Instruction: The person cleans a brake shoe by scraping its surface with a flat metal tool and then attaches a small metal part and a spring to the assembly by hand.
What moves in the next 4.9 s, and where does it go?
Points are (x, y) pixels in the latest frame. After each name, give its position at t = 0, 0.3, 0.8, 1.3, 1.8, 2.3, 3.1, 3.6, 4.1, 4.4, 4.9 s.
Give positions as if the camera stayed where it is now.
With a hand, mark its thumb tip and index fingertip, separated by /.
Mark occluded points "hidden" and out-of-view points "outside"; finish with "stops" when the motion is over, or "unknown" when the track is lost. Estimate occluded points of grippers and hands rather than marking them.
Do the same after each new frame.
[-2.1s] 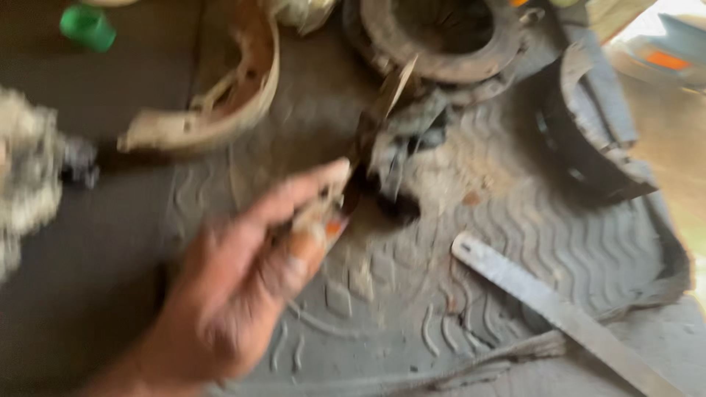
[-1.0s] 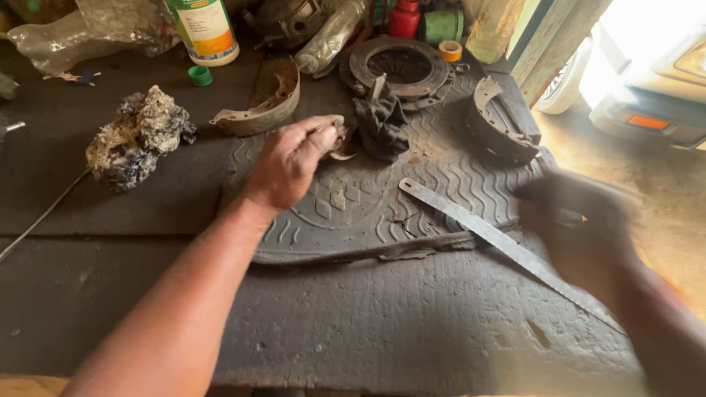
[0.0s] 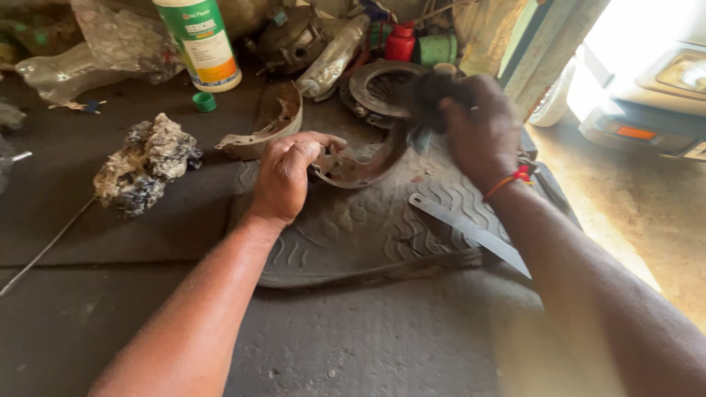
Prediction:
rusty curved brake shoe: (355, 174) (343, 178) (322, 178) (301, 172) (312, 163) (304, 163) (306, 162) (307, 163) (311, 167) (311, 166) (304, 161)
dark rag: (432, 97) (436, 111) (443, 89) stops
flat metal hacksaw blade: (510, 256) (510, 256) (503, 215) (486, 190) (498, 175) (510, 160) (519, 146) (518, 147) (515, 144) (516, 145) (508, 139)
left hand: (308, 143)/(338, 147) (285, 133)/(319, 140) (266, 100)/(297, 125) (208, 68)/(265, 99) (272, 91)/(278, 92) (257, 77)/(280, 91) (256, 78)/(278, 94) (261, 79)/(281, 92) (274, 83)/(290, 91) (269, 82)/(287, 91) (260, 87)/(279, 93)
right hand: (437, 110)/(445, 93) (441, 146)/(454, 133) (420, 169)/(420, 165) (384, 154)/(378, 126) (398, 159)/(377, 133) (398, 150)/(383, 141) (390, 147)/(373, 146) (386, 152)/(380, 147) (383, 145)/(377, 148) (385, 142)/(379, 137) (381, 151)/(374, 149)

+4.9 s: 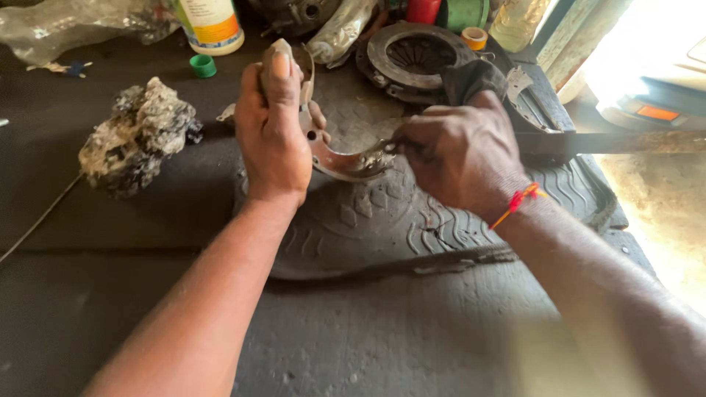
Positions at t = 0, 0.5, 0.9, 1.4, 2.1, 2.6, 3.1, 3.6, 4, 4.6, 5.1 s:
rusty curved brake shoe: (324, 158) (322, 155) (325, 158) (323, 155) (324, 158) (324, 159) (325, 162) (326, 163) (333, 111) (333, 112) (326, 114)
flat metal hacksaw blade: (549, 143) (541, 139) (545, 98) (540, 94) (529, 89) (535, 86) (524, 91) (524, 89) (539, 107) (515, 109) (524, 116)
left hand: (280, 65)/(298, 75) (277, 60)/(297, 74) (283, 64)/(302, 74) (282, 61)/(301, 73) (285, 61)/(303, 75) (286, 64)/(304, 74) (288, 64)/(305, 77) (291, 68)/(306, 79) (342, 101)/(334, 82) (354, 100)/(341, 90) (349, 103)/(337, 89)
right hand: (409, 150)/(400, 147) (408, 145)/(402, 141) (405, 140)/(397, 142) (403, 143)/(397, 143) (399, 144)/(394, 150) (407, 148)/(400, 148) (393, 156)/(390, 153) (388, 152)/(380, 150) (392, 147)/(400, 143) (397, 168)/(401, 167) (395, 170)/(398, 162)

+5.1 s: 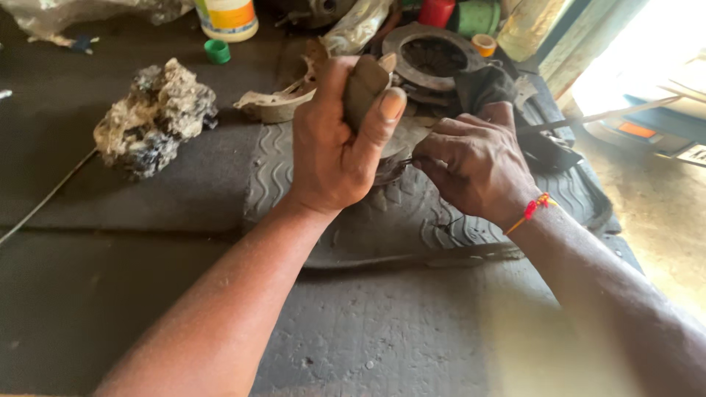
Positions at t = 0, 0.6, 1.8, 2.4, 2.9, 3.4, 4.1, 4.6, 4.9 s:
rusty curved brake shoe: (367, 108) (372, 102) (364, 106) (365, 102) (368, 162) stops
flat metal hacksaw blade: (546, 127) (555, 130) (546, 147) (533, 153) (557, 158) (547, 154) (556, 128) (575, 125) (560, 125)
left hand: (396, 98)/(378, 85) (397, 93)/(376, 85) (394, 94)/(373, 89) (392, 92)/(373, 90) (359, 71)/(355, 79) (364, 72)/(358, 80) stops
right hand: (415, 170)/(419, 163) (420, 163)/(425, 159) (411, 166)/(418, 162) (406, 174)/(409, 170) (425, 149)/(428, 141) (414, 157)/(413, 153) (420, 151)/(422, 143) (425, 142)/(430, 135) (415, 151)/(421, 145)

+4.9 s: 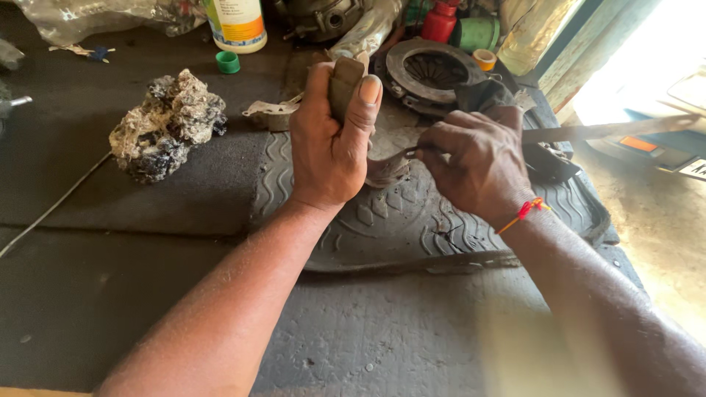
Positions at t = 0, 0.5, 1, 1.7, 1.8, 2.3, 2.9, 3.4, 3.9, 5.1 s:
rusty curved brake shoe: (373, 168) (369, 166) (376, 168) (382, 168) (380, 168) (380, 172) (377, 172) (375, 169) (372, 165) (381, 142)
flat metal hacksaw blade: (554, 135) (548, 132) (556, 130) (545, 129) (523, 137) (530, 137) (537, 140) (538, 143) (561, 154) (542, 182)
left hand: (371, 86)/(360, 91) (365, 83)/(361, 88) (379, 91)/(368, 87) (393, 99)/(379, 84) (396, 102)/(379, 88) (396, 105)/(378, 93) (398, 107)/(379, 97) (389, 101)/(373, 97) (391, 97)/(365, 72) (380, 96)/(366, 67)
right hand: (416, 157)/(422, 152) (419, 153)/(423, 147) (424, 157)/(428, 151) (407, 166)/(413, 162) (402, 173)/(407, 168) (415, 167)/(413, 164) (417, 173)/(414, 170) (426, 170)/(414, 167) (441, 154)/(438, 149) (436, 167)/(408, 149)

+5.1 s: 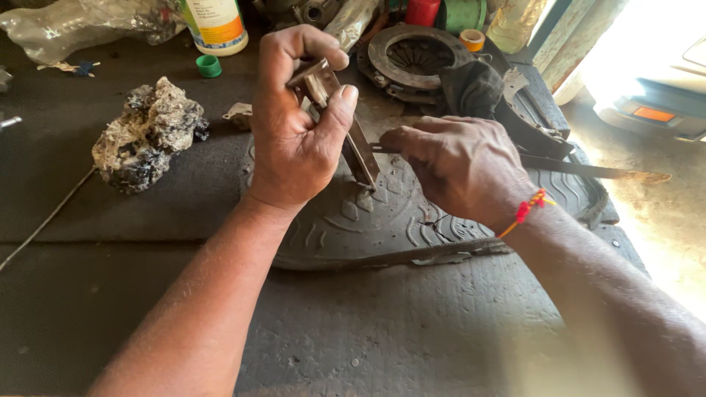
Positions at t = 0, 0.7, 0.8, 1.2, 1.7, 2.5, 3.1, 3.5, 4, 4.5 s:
rusty curved brake shoe: (353, 138) (354, 142) (351, 141) (353, 135) (336, 115) (340, 133) (345, 134) (345, 134) (347, 176) (345, 174)
flat metal hacksaw blade: (527, 162) (523, 174) (538, 185) (535, 186) (538, 195) (540, 180) (515, 170) (511, 184) (575, 190) (552, 194)
left hand: (347, 92)/(328, 64) (349, 93)/(340, 64) (351, 93)/(341, 64) (347, 93)/(337, 59) (307, 97)/(296, 51) (330, 84)/(318, 62) (341, 91)/(329, 68) (330, 80)/(314, 69) (324, 83)/(324, 87) (332, 87)/(330, 84)
right hand: (419, 156)/(388, 141) (400, 161)/(367, 143) (407, 172)/(375, 164) (406, 167)/(377, 161) (405, 192)/(384, 178) (402, 171)/(397, 166) (393, 170)/(379, 155) (394, 163)/(377, 150) (418, 185)/(396, 166) (404, 199)/(383, 192)

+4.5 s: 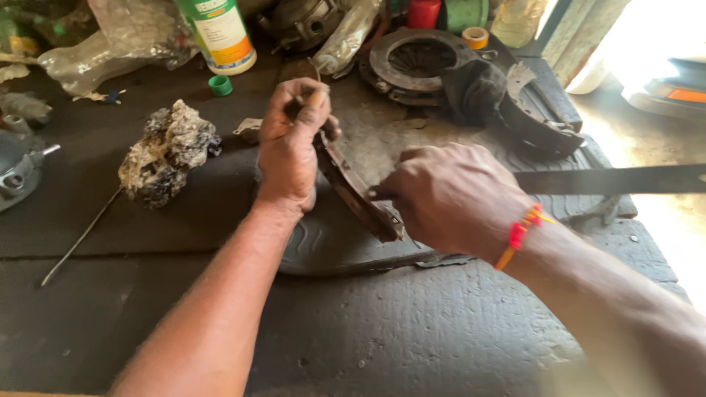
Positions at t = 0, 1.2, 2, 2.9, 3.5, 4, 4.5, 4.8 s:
rusty curved brake shoe: (342, 176) (337, 168) (335, 168) (344, 173) (350, 167) (350, 172) (352, 185) (353, 187)
flat metal hacksaw blade: (546, 182) (520, 165) (525, 157) (500, 175) (518, 212) (523, 174) (498, 174) (496, 173)
left hand: (321, 96)/(320, 93) (305, 100)/(307, 96) (308, 102)/(311, 99) (307, 110)/(313, 101) (315, 94)/(335, 98) (330, 99)/(340, 99) (344, 109)/(352, 118) (345, 111)/(354, 124)
right hand: (400, 196)/(381, 191) (394, 180)/(373, 165) (402, 186)/(381, 184) (388, 177)/(367, 156) (390, 176)/(374, 166) (408, 167)/(385, 152) (388, 174)/(378, 163) (389, 172)/(377, 163)

